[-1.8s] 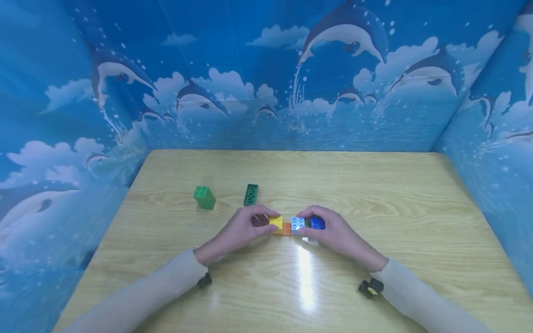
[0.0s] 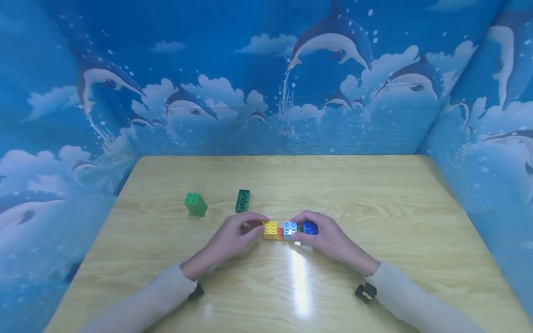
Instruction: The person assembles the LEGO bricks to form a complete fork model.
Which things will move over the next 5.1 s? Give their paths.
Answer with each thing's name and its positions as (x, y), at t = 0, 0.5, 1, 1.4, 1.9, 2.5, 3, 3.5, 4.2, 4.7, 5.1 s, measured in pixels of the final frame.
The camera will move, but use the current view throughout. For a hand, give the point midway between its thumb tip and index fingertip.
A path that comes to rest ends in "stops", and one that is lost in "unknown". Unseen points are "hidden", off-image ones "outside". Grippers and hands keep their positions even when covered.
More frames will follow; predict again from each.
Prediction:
dark green rectangular brick: (242, 201) (242, 201) (243, 201) (247, 198) (250, 196) (254, 198) (265, 201) (274, 204) (286, 205) stops
left hand: (265, 225) (239, 207) (242, 203) (242, 198) (246, 193) (253, 200) (262, 200) (270, 203) (279, 207) stops

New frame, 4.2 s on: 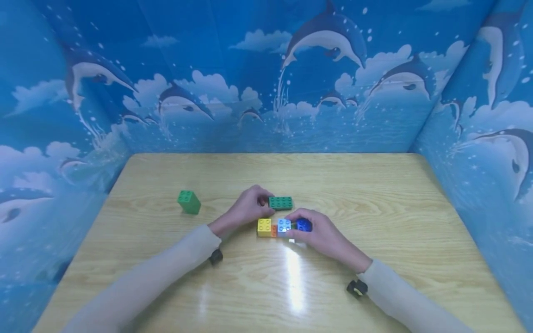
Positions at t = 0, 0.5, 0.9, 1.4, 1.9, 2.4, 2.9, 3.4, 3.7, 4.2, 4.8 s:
yellow square brick: (264, 227) (264, 227) (264, 227) (264, 227) (262, 226) (264, 227) (265, 215) (266, 198) stops
assembly of two blue bricks on orange and lime plates: (284, 228) (284, 228) (284, 228) (284, 228) (282, 229) (284, 229) (285, 217) (285, 200) stops
left hand: (273, 205) (275, 205) (276, 205) (263, 202) (261, 229) (262, 230) (263, 218) (264, 201) (263, 197) (264, 197) (276, 193)
right hand: (284, 227) (284, 227) (284, 226) (285, 223) (302, 231) (302, 231) (304, 218) (305, 201) (303, 196) (303, 196) (289, 192)

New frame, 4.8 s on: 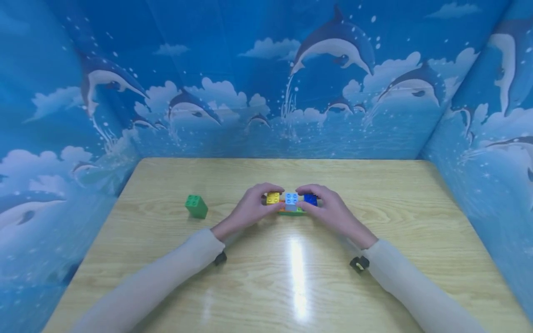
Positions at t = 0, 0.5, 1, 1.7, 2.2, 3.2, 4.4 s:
left hand: (283, 198) (288, 201) (287, 200) (281, 201) (265, 201) (191, 209) (198, 209)

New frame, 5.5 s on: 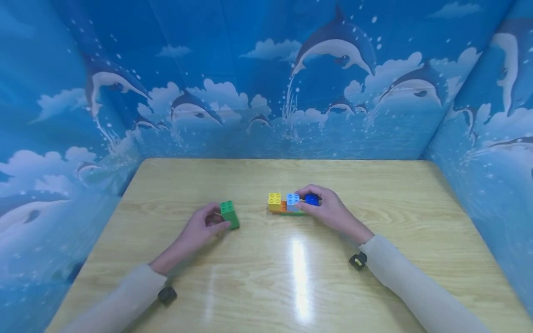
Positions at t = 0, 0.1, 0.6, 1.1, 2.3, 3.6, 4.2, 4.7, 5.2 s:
tall green brick: (230, 215) (235, 216) (264, 222) (287, 227) (294, 229) stops
left hand: (228, 218) (233, 219) (263, 226) (285, 229) (266, 220) (272, 202) (273, 195) (271, 195) (270, 204)
right hand: (295, 200) (294, 200) (295, 201) (294, 201) (293, 200) (312, 199) (315, 192) (316, 191) (318, 200)

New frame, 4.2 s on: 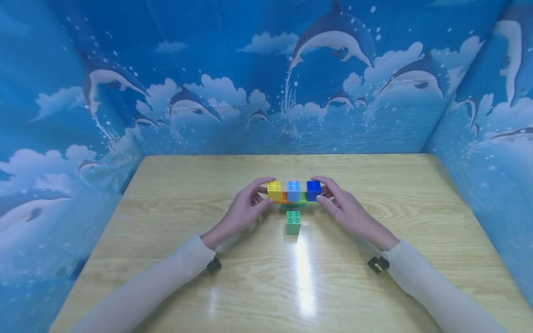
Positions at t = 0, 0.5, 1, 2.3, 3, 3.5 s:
yellow square brick: (274, 191) (272, 190) (271, 198) (272, 208) (272, 207) (273, 201)
assembly of two blue bricks on orange and lime plates: (294, 192) (294, 193) (293, 201) (295, 209) (295, 209) (296, 203)
dark green rectangular brick: (294, 204) (293, 206) (293, 215) (295, 221) stops
tall green brick: (293, 223) (293, 223) (293, 223) (293, 223) (292, 228) (296, 239)
left hand: (272, 191) (270, 191) (269, 200) (270, 209) (269, 210) (271, 203)
right hand: (314, 188) (316, 187) (317, 195) (319, 205) (317, 210) (319, 204)

